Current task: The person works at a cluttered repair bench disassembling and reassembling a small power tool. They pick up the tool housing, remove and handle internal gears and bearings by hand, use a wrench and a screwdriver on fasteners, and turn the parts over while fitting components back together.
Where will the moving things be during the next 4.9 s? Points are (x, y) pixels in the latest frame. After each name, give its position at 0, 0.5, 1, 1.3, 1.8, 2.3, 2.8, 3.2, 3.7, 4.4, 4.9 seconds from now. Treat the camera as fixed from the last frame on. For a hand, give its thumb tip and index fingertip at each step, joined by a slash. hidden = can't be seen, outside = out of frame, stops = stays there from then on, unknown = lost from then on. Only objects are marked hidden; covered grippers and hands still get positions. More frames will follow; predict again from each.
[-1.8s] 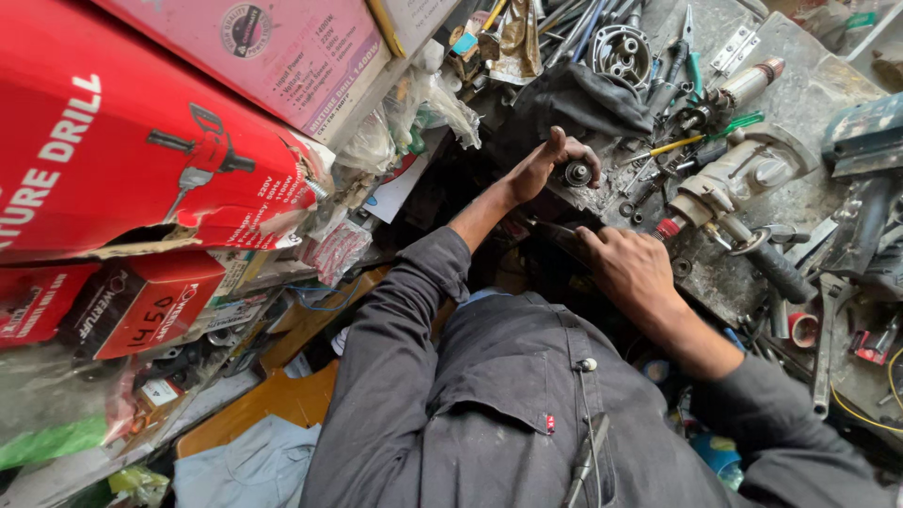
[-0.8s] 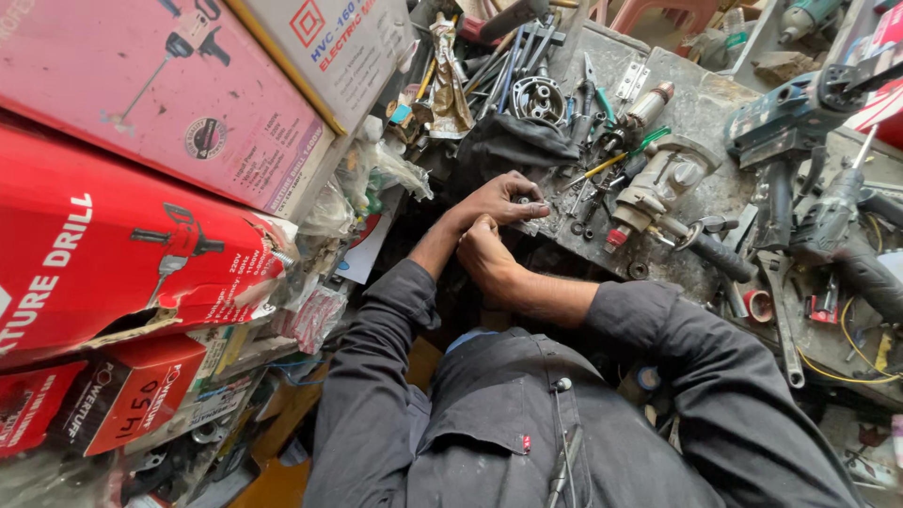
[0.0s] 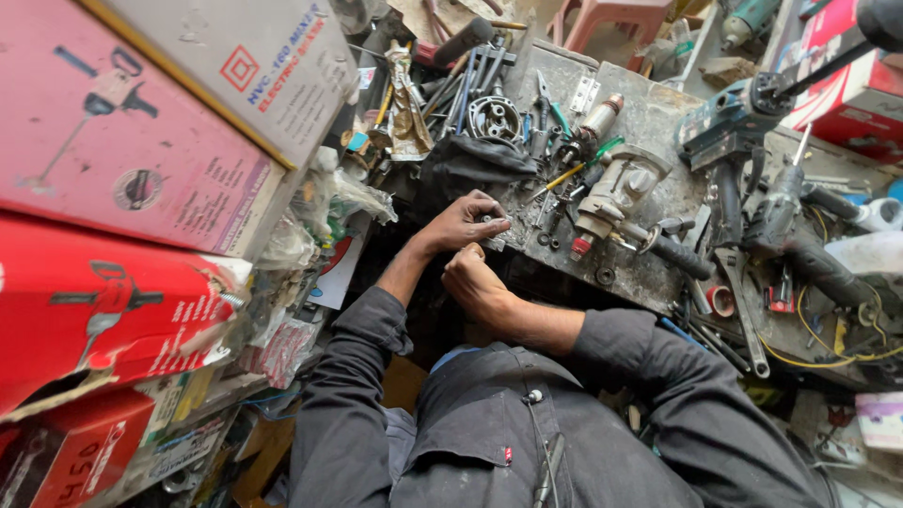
yellow-handled screwdriver: hidden (474, 278) (790, 330) (780, 306) (755, 313) stops
adjustable wrench: (741, 303) (741, 303) (741, 303) (741, 303) (736, 288) (639, 277) (538, 248) (533, 253) (534, 247) (528, 244) (545, 256)
left hand: (505, 227)/(503, 224) (497, 237)/(494, 225) (490, 235)/(486, 228) (489, 241)/(486, 228) (502, 236)/(497, 222) (497, 257)/(491, 201) (505, 265)/(492, 204) (503, 260)/(495, 206) (504, 265)/(495, 207) (529, 247)/(508, 214) (513, 223)/(503, 219)
right hand: (467, 275)/(480, 276) (491, 287)/(497, 283) (769, 341)/(776, 338) (759, 317)/(770, 316) (726, 298)/(755, 302) (656, 308)/(670, 303) (570, 274)/(580, 264) (556, 282)/(561, 265) (575, 272)/(565, 253) (555, 267)/(552, 250) (590, 281)/(598, 277)

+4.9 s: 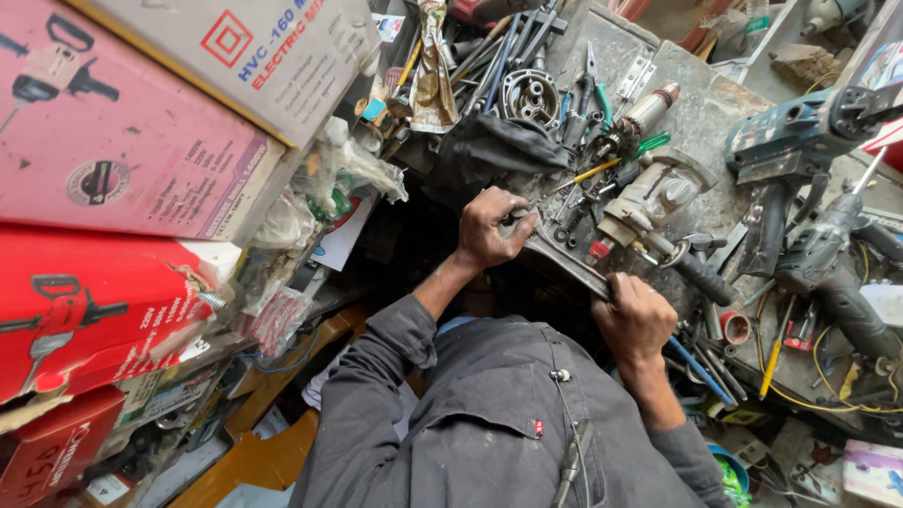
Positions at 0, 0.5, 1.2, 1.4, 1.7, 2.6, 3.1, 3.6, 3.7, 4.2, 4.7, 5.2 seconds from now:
adjustable wrench: (562, 260) (570, 255) (572, 249) (574, 253) (567, 254) (567, 249) (569, 253) (569, 197) (565, 184) (538, 162) (580, 226) (550, 272)
left hand: (533, 217)/(523, 210) (525, 218)/(522, 212) (528, 222)/(521, 215) (530, 221)/(522, 212) (531, 220)/(521, 214) (528, 222)/(520, 216) (528, 220)/(520, 216) (534, 209)/(510, 199) (537, 210)/(508, 195) (531, 228)/(498, 188) (515, 249)/(529, 196) (491, 255)/(526, 206)
right hand: (604, 287)/(613, 285) (603, 288)/(613, 278) (606, 273)/(618, 277) (608, 274)/(618, 277) (613, 278)/(619, 276) (610, 267)/(622, 271) (610, 276)/(623, 272) (609, 159)/(642, 173) (598, 139)/(633, 149) (545, 92)/(577, 86) (635, 207)/(668, 227) (569, 311)/(603, 316)

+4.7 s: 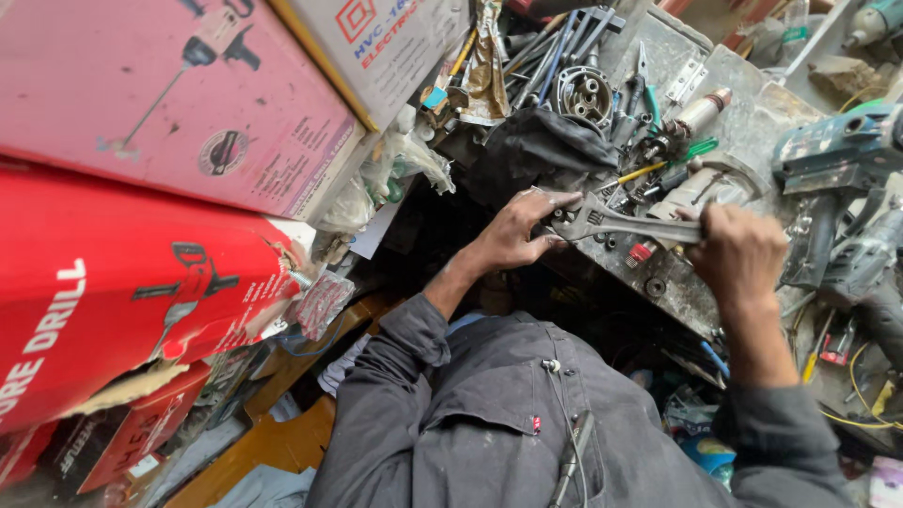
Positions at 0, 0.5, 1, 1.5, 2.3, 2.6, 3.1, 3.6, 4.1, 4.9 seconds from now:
adjustable wrench: (635, 226) (612, 268) (587, 271) (595, 265) (686, 180) (782, 275) (739, 347) (736, 326) (722, 321) (711, 322)
left hand: (558, 247)/(578, 193) (534, 251)/(575, 203) (542, 262)/(575, 204) (553, 258)/(574, 201) (565, 241)/(567, 198) (558, 227)/(558, 210) (560, 224)/(538, 213) (554, 222)/(545, 208) (564, 219)/(544, 207) (555, 231)/(542, 209)
right hand: (681, 211)/(714, 233) (608, 312)/(643, 318) (576, 330)/(600, 342) (580, 325)/(609, 329) (734, 150)/(755, 152) (807, 292)/(811, 297) (733, 383)/(741, 382) (697, 337)/(728, 341) (689, 336)/(725, 341) (698, 331)/(718, 334)

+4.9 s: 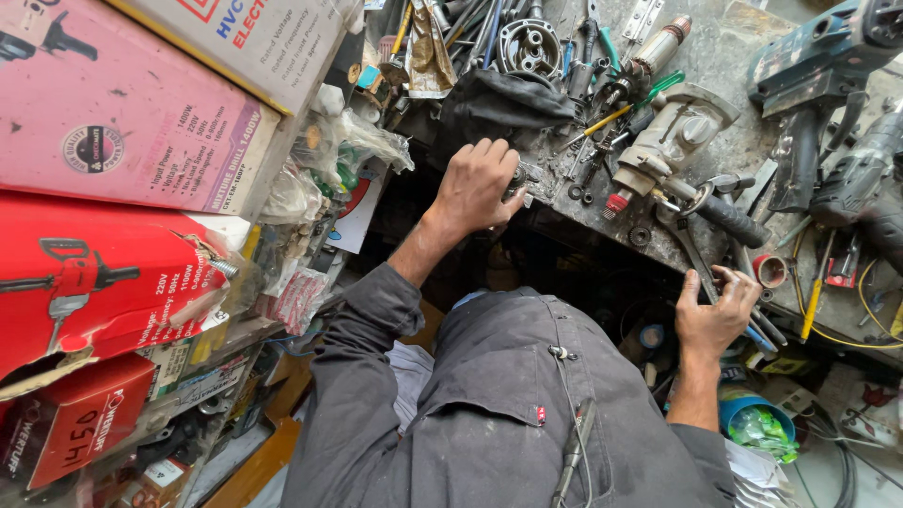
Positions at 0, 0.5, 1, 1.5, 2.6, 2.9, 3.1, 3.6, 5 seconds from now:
small dark metal ring nut: hidden hidden hidden (522, 173) (531, 174) (527, 175) (525, 174) (525, 175) (666, 252)
left hand: (523, 194)/(505, 173) (526, 192)/(510, 162) (530, 197)/(512, 147) (527, 186)/(521, 161) (530, 191)/(519, 162) (527, 189)/(520, 159) (527, 191)/(521, 158) (533, 194)/(522, 161) (525, 193)/(514, 166)
right hand: (692, 275)/(713, 274) (669, 257)/(686, 252) (562, 195)/(579, 180) (517, 184)/(524, 166) (532, 182)/(539, 161) (512, 192)/(519, 160) (518, 196)/(518, 161) (528, 197)/(517, 161) (660, 249)/(665, 241)

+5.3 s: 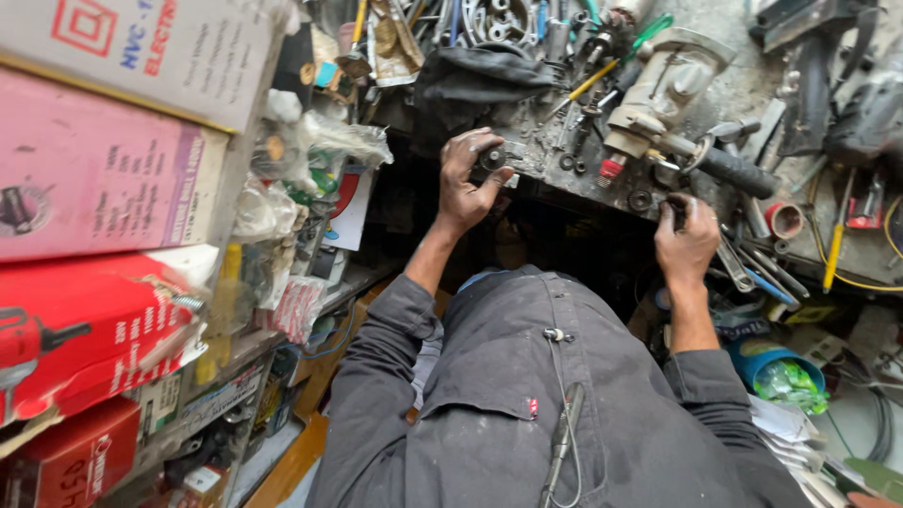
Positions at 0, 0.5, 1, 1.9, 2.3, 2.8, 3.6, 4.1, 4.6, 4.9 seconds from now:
metal spindle with bearing: (492, 157) (497, 156) (495, 157) (498, 155) (501, 151) (510, 150) (508, 150) (506, 155) stops
small dark metal ring nut: (676, 212) (677, 215) (662, 221) (639, 207) (504, 153) (509, 153) (509, 152) (593, 137) (574, 164) (565, 160)
left hand: (511, 170)/(498, 142) (493, 173)/(501, 144) (485, 170)/(499, 145) (492, 175)/(501, 140) (494, 168)/(501, 136) (497, 157)/(508, 135) (499, 164)/(504, 134) (520, 171)/(507, 136) stops
right hand: (666, 204)/(671, 198) (663, 203)/(670, 196) (647, 208)/(655, 201) (615, 191)/(622, 182) (504, 175)/(497, 140) (508, 174)/(499, 142) (505, 173)/(496, 141) (565, 151)/(569, 129) (554, 174)/(559, 154) (544, 168)/(551, 149)

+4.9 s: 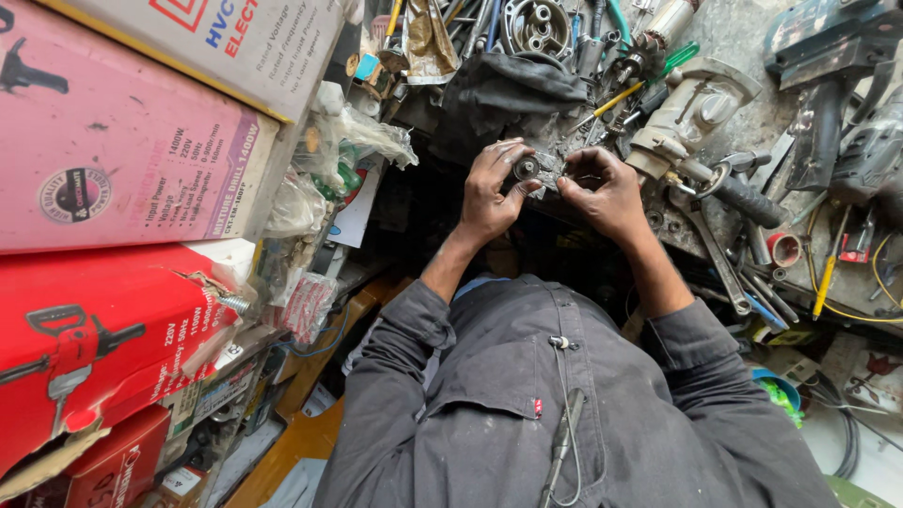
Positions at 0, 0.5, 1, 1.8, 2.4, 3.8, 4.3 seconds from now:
small dark metal ring nut: (583, 175) (608, 180) (675, 238) (675, 237) (687, 250) hidden hidden
left hand: (539, 184)/(529, 151) (538, 188)/(530, 154) (536, 184)/(527, 154) (538, 186)/(526, 151) (537, 187)/(528, 153) (538, 181)/(529, 152) (509, 174)/(499, 127)
right hand: (561, 181)/(569, 162) (596, 189)/(607, 165) (659, 242)/(675, 224) (668, 242)/(687, 239) (677, 246)/(686, 243) (525, 191)/(523, 158) (611, 186)/(626, 157)

